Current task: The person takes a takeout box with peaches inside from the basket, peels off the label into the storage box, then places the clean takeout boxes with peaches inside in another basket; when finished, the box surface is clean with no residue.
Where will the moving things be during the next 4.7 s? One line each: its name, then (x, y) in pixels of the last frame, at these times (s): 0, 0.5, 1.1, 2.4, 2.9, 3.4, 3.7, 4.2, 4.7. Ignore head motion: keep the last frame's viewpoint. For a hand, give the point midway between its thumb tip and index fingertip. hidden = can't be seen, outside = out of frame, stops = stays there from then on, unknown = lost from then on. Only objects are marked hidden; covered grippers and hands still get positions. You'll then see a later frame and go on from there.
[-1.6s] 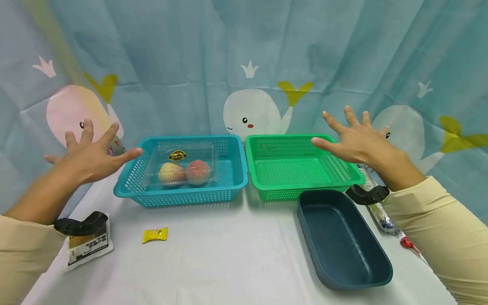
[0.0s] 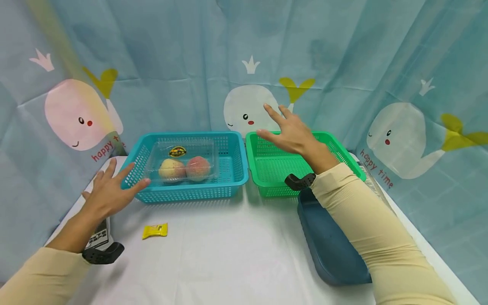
clear plastic takeout box with two peaches: (182, 162) (182, 162) (182, 162) (181, 163) (179, 161) (183, 159) (188, 155) (198, 164) (214, 193)
black and gold label sticker: (178, 152) (178, 152) (178, 152) (177, 152) (175, 150) (180, 147) (184, 142) (196, 149) (211, 177)
right hand: (258, 117) (242, 120) (218, 126) (197, 150) (195, 147) (204, 143) (214, 140) (233, 149) (256, 179)

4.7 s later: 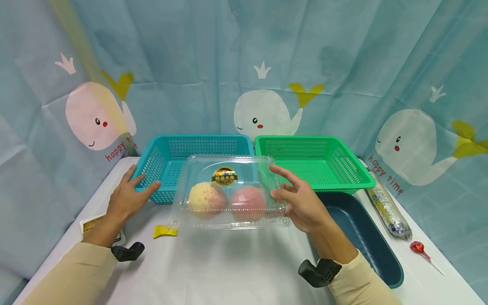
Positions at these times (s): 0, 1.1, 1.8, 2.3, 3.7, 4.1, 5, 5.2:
clear plastic takeout box with two peaches: (227, 191) (248, 235) (247, 236) stops
black and gold label sticker: (224, 176) (242, 222) stops
left hand: (142, 179) (142, 179) (146, 177) (161, 193) (215, 224) stops
right hand: (266, 180) (279, 225) (279, 225) (278, 226) (277, 227) (283, 221) (250, 198) (242, 200)

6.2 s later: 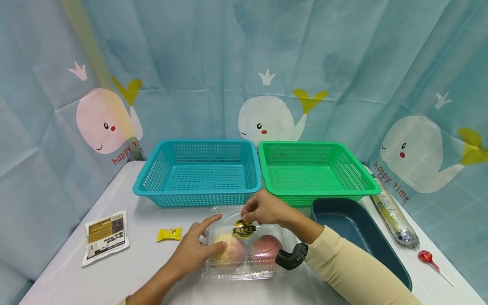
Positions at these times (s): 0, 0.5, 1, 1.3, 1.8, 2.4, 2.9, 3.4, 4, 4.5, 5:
black and gold label sticker: (244, 229) (245, 227) (256, 213) (276, 211) (314, 212) (341, 228) (342, 242) (338, 246) stops
right hand: (238, 221) (242, 222) (253, 207) (272, 205) (309, 205) (337, 221) (338, 235) (334, 238) (348, 198) (360, 174) (359, 177)

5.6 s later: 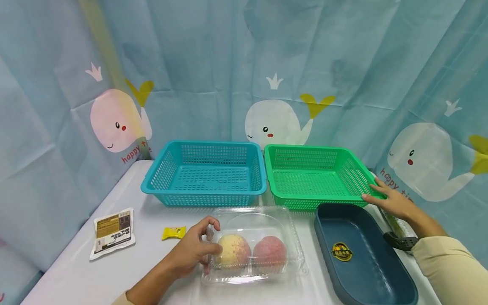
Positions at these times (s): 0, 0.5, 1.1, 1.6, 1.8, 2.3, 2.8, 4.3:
clear plastic takeout box with two peaches: (253, 245) (255, 247) (252, 251) (261, 244) (269, 232) (296, 198) (323, 173) (322, 175)
left hand: (215, 243) (214, 246) (214, 247) (218, 240) (222, 227) (249, 192) (281, 166) (299, 166)

